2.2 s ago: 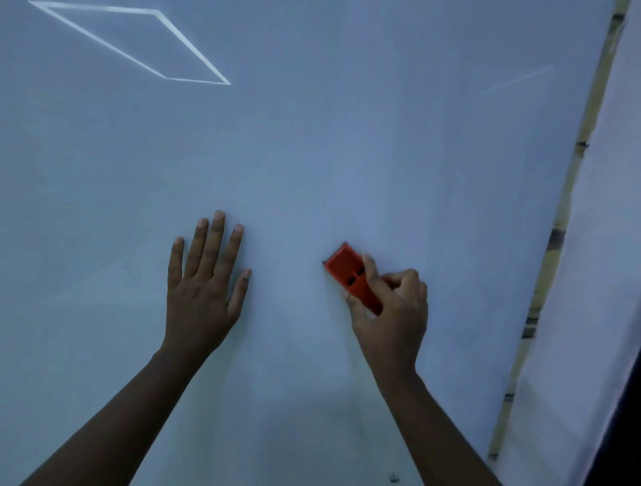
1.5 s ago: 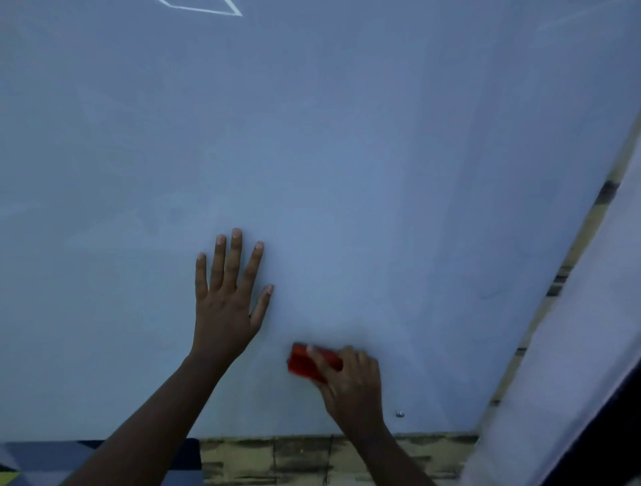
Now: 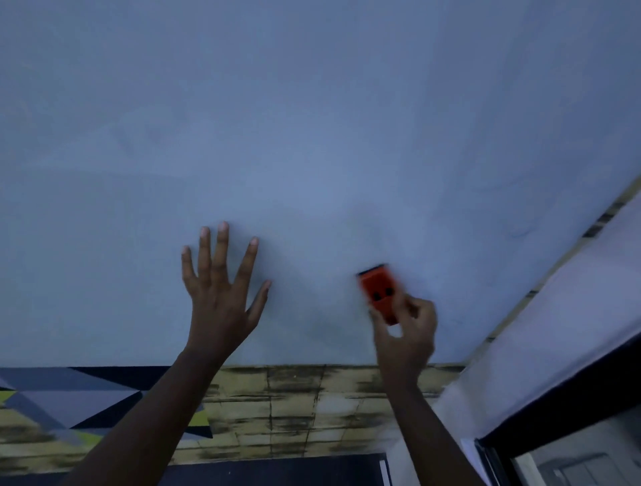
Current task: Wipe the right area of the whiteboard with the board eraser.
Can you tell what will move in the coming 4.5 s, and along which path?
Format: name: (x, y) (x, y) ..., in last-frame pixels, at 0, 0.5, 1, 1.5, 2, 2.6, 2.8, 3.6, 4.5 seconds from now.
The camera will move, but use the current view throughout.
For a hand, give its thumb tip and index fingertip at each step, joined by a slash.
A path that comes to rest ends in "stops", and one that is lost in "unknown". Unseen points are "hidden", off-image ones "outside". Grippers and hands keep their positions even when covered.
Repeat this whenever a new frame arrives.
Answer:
red board eraser: (382, 295) (372, 332) (364, 364) (431, 302) (501, 301) (393, 266) (520, 245) (375, 209) (462, 159)
left hand: (262, 275)/(244, 237) (310, 258)/(294, 208) (317, 259)/(299, 208) (318, 261)/(298, 210) (319, 261)/(298, 210) (320, 264)/(298, 212) (319, 267)/(297, 216) (320, 268)/(300, 219) (325, 176)/(326, 124)

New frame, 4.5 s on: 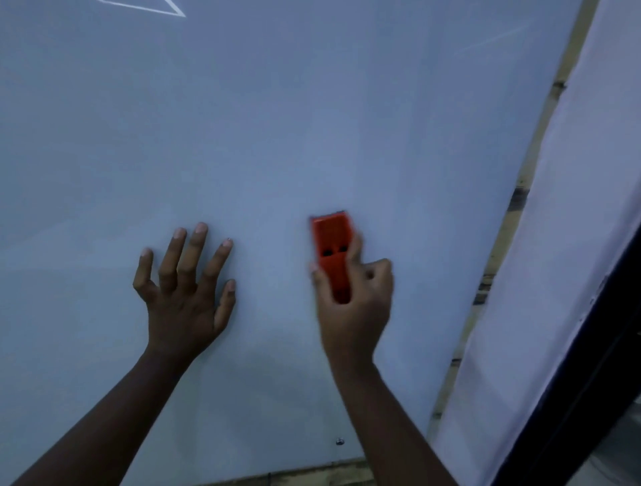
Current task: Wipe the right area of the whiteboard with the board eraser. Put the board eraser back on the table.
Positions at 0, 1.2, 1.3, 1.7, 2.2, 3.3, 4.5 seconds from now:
red board eraser: (335, 256) (398, 404) (432, 345) (254, 257) (374, 361) outside hidden
left hand: (224, 277)/(215, 237) (203, 321)/(201, 283) (190, 310)/(194, 274) (128, 287)/(115, 241) (148, 331)/(147, 267) unknown
right hand: (314, 271)/(352, 241) (415, 381)/(423, 391) (445, 331)/(458, 340) (239, 278)/(275, 237) (369, 382)/(394, 335) outside/(473, 447) unknown

